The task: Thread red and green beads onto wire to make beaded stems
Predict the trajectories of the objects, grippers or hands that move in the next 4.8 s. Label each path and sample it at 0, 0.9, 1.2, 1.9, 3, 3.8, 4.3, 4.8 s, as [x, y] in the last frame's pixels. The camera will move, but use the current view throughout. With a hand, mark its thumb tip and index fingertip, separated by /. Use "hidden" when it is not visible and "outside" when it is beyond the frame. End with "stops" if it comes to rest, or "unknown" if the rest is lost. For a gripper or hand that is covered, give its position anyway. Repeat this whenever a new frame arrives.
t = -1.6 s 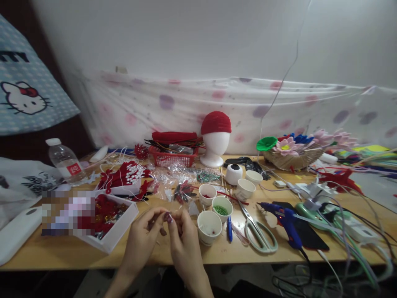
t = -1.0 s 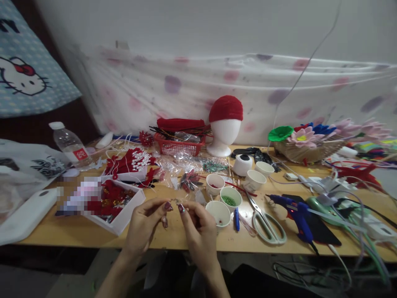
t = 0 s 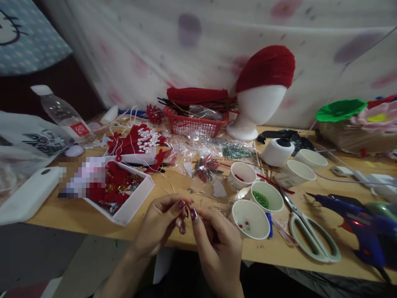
thin wire bead stem: [189, 207] [191, 214] [189, 219] [188, 209] [184, 202] [187, 203] stops
left hand: [189, 203]/[190, 203] [192, 212]/[191, 213] [190, 219]/[192, 216] [186, 204]/[188, 208] [171, 195]/[175, 197] [185, 199]/[187, 204] [192, 192]/[188, 181] [193, 193]/[192, 186]
right hand: [195, 214]/[186, 215] [193, 223]/[185, 235] [194, 227]/[185, 239] [190, 212]/[182, 210] [194, 208]/[192, 213] [193, 208]/[187, 206] [194, 212]/[190, 215] [195, 211]/[192, 217]

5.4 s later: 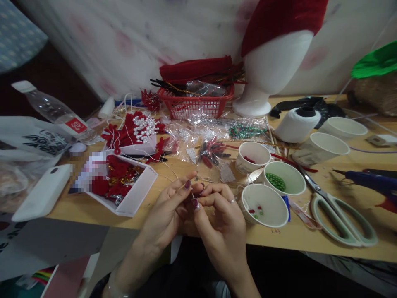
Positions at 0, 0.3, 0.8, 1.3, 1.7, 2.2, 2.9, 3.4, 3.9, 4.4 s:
left hand: [196, 183]/[194, 173] [196, 183]/[195, 176] [197, 186]/[196, 177] [197, 188]/[196, 177] [195, 188]/[194, 175] [193, 189]/[191, 168] [194, 198]/[192, 185] [193, 193]/[193, 201] [191, 193]/[189, 201] [191, 193]/[182, 202]
right hand: [198, 203]/[194, 210] [198, 202]/[195, 209] [197, 203]/[194, 210] [198, 203]/[194, 210] [198, 202]/[191, 204] [197, 203]/[191, 208] [199, 200]/[190, 201] [195, 201]/[185, 195] [194, 200]/[182, 202] [191, 199]/[187, 204]

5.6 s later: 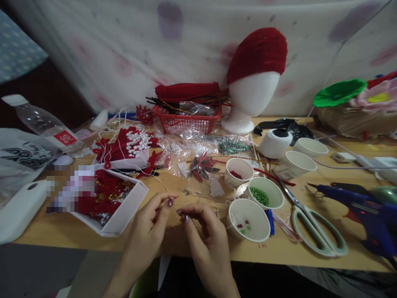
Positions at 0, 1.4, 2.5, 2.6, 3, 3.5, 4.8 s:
thin wire bead stem: [177, 207] [175, 213] [175, 213] [175, 213] [175, 215] [175, 216] [179, 219]
right hand: [186, 217]/[178, 213] [179, 220]/[174, 207] [180, 218]/[175, 208] [180, 218]/[175, 209] [179, 218]/[174, 211] [179, 218]/[175, 214] [178, 219]/[182, 225]

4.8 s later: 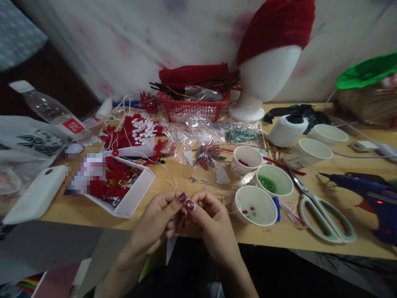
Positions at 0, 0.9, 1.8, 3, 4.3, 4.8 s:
thin wire bead stem: [185, 204] [241, 205] [228, 196] hidden hidden hidden
left hand: [188, 194]/[181, 212] [239, 195]/[221, 219] [229, 184]/[226, 198] [251, 202]/[250, 206] [253, 201]/[256, 213] [266, 194]/[259, 202]
right hand: [185, 203]/[189, 209] [259, 213]/[247, 214] [319, 206]/[311, 213] [395, 238]/[387, 253] [390, 235]/[378, 247] [378, 227]/[382, 241]

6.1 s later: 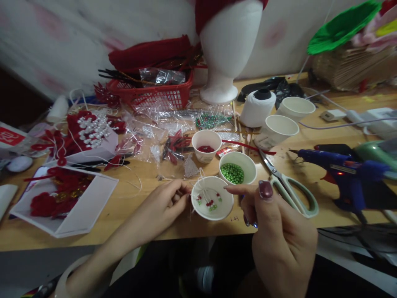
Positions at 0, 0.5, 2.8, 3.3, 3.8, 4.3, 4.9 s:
left hand: [188, 194]/[193, 198] [189, 190]/[192, 195] [116, 190]/[131, 179] [160, 178]/[170, 163] [141, 165]/[146, 149] [137, 155]/[142, 133] [131, 172]/[143, 155]
right hand: [258, 188]/[227, 189] [277, 191]/[233, 189] unknown

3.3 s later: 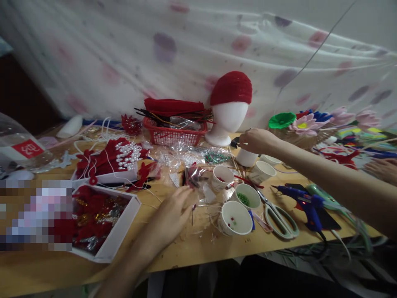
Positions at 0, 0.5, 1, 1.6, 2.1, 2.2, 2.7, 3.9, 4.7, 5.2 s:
white thread spool: [247, 155] [248, 154] [248, 155] [247, 155] [246, 154] [245, 154] [257, 123] [249, 150] [258, 126] [264, 110]
left hand: [189, 202]/[195, 190] [182, 189]/[179, 176] [184, 180]/[181, 163] [167, 195]/[175, 181] [156, 212]/[164, 210] [158, 214]/[167, 211] [147, 208]/[158, 202] [271, 192]/[241, 179] [213, 91]/[218, 93] [245, 157]/[240, 164]
right hand: [239, 148]/[239, 142] [248, 150]/[248, 145] [246, 152]/[250, 150] [246, 151]/[245, 148] [242, 155]/[251, 152] [243, 157]/[252, 153] [253, 129]/[270, 128] [315, 120]/[272, 138] unknown

